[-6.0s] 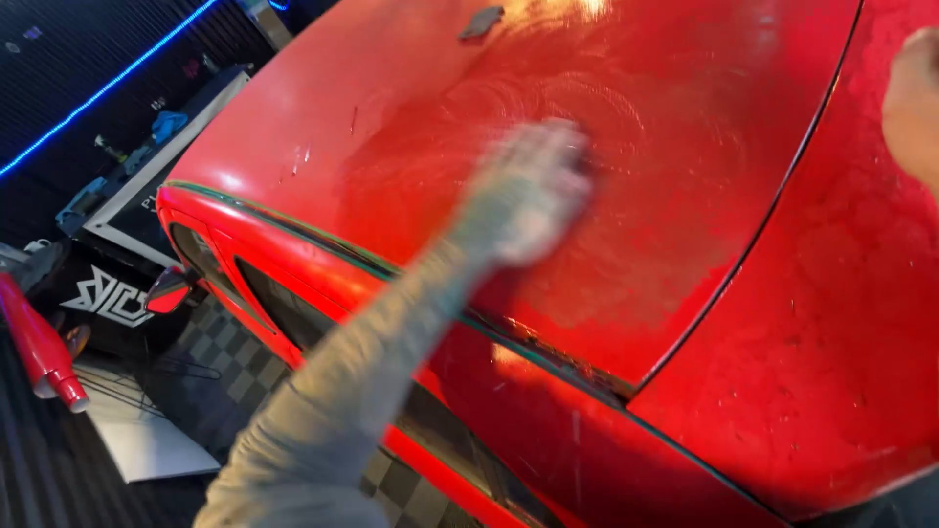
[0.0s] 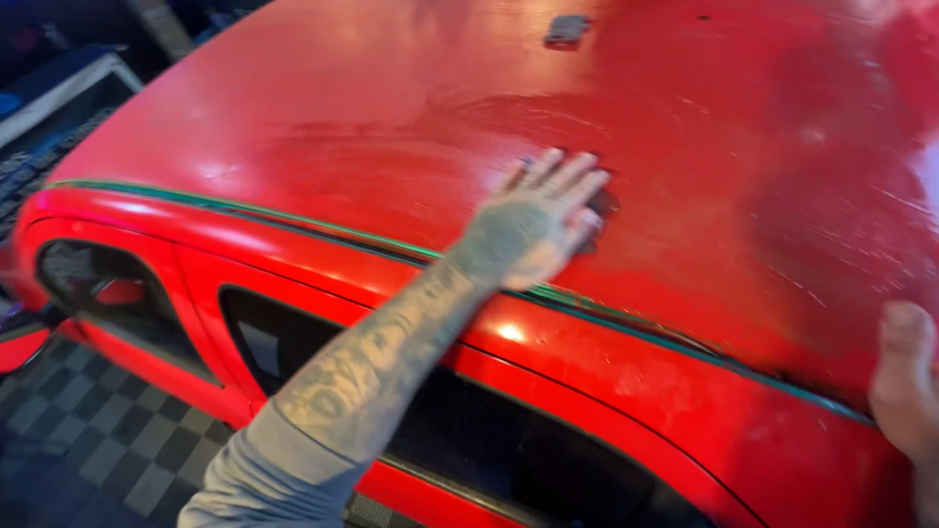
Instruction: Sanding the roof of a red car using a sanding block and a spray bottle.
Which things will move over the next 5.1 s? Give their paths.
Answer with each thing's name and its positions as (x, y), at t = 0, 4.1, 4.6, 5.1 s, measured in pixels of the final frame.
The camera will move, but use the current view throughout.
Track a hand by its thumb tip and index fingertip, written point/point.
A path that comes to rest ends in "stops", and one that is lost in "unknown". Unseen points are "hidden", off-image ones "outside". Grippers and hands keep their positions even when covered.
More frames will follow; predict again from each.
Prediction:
left hand: (568, 204)/(577, 165) outside outside outside

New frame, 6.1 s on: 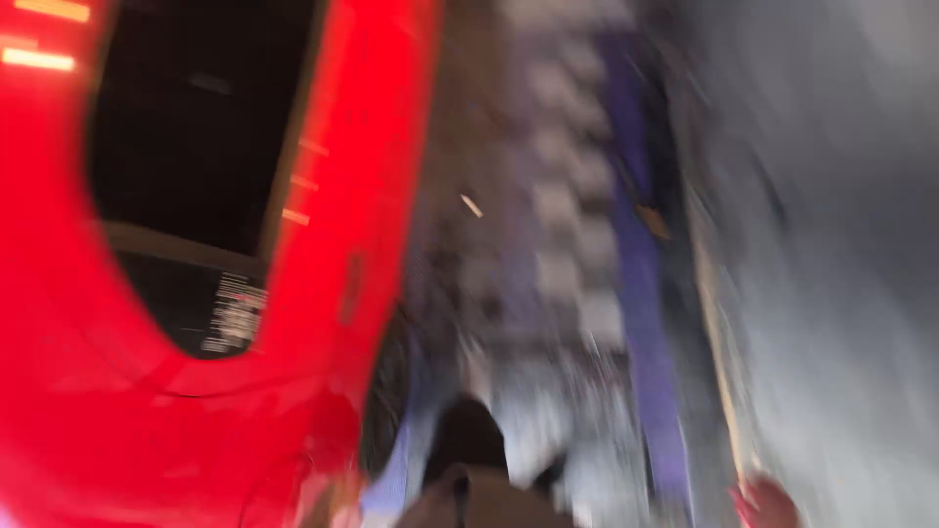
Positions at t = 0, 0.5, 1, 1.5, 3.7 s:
white pump spray bottle: hidden outside outside outside (505, 80)
right hand: (728, 460)/(725, 446) (454, 81)/(447, 72) outside outside unknown

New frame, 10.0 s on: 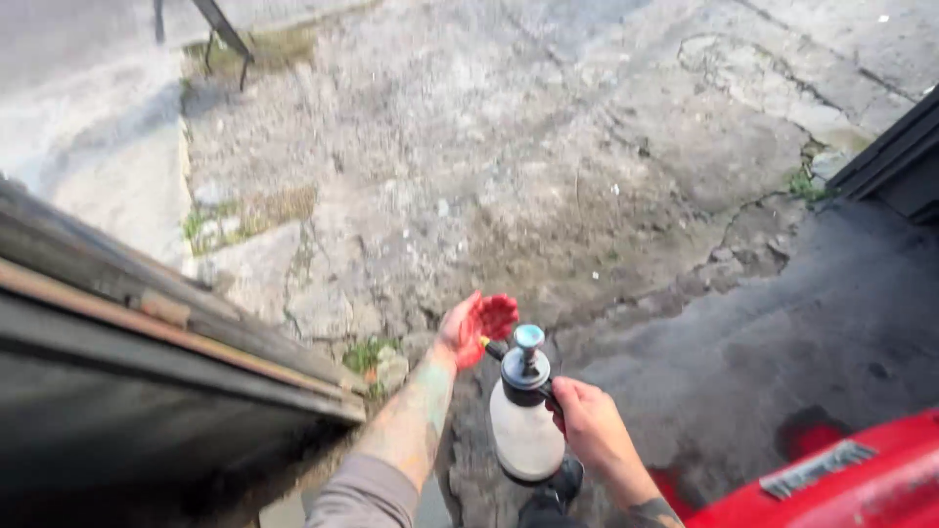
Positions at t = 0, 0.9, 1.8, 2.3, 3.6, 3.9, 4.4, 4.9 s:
white pump spray bottle: (525, 415) (813, 134) outside outside outside outside outside outside
left hand: (477, 280)/(504, 288) (718, 70)/(743, 76) outside outside outside outside outside outside
right hand: (558, 369)/(552, 400) (847, 128)/(827, 152) outside outside outside outside outside outside

